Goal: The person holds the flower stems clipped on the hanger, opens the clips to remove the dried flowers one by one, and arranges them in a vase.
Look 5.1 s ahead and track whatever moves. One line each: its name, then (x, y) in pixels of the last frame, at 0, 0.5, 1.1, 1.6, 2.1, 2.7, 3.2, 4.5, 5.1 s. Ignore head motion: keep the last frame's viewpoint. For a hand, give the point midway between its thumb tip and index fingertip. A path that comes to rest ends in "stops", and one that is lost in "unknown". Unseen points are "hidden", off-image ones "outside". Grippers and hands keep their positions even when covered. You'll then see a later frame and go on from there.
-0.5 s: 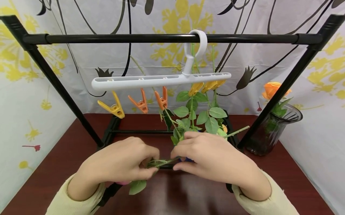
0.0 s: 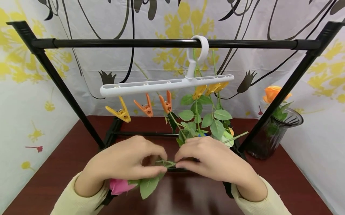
pink rose with stem: (163, 165) (170, 162) (215, 127) (255, 108) (278, 92) (291, 92) (302, 95) (302, 89) (295, 100)
blue rose with stem: (183, 136) (183, 136) (176, 137) (173, 134) (167, 133) (164, 133) (165, 135) (162, 132) (161, 132)
left hand: (167, 167) (164, 127) (175, 116) (174, 114) (170, 115) (168, 115) (167, 116) stops
right hand: (178, 166) (199, 160) (240, 137) (264, 116) (279, 99) (287, 103) (291, 108) (301, 116) (297, 128)

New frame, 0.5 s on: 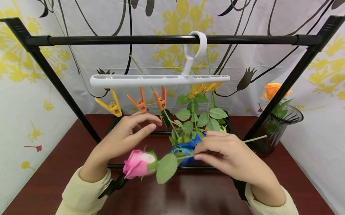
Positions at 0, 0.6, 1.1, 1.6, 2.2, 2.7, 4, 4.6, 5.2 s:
pink rose with stem: (167, 161) (212, 126) (253, 107) (278, 89) (292, 89) (302, 92) (303, 86) (295, 98) (295, 97)
blue rose with stem: (181, 140) (174, 135) (171, 133) (166, 132) (162, 132) (163, 133) (160, 131) stops
left hand: (162, 125) (173, 114) (173, 112) (169, 113) (167, 113) (166, 114) stops
right hand: (198, 159) (239, 135) (263, 114) (279, 97) (287, 100) (291, 105) (301, 113) (297, 125) (312, 111)

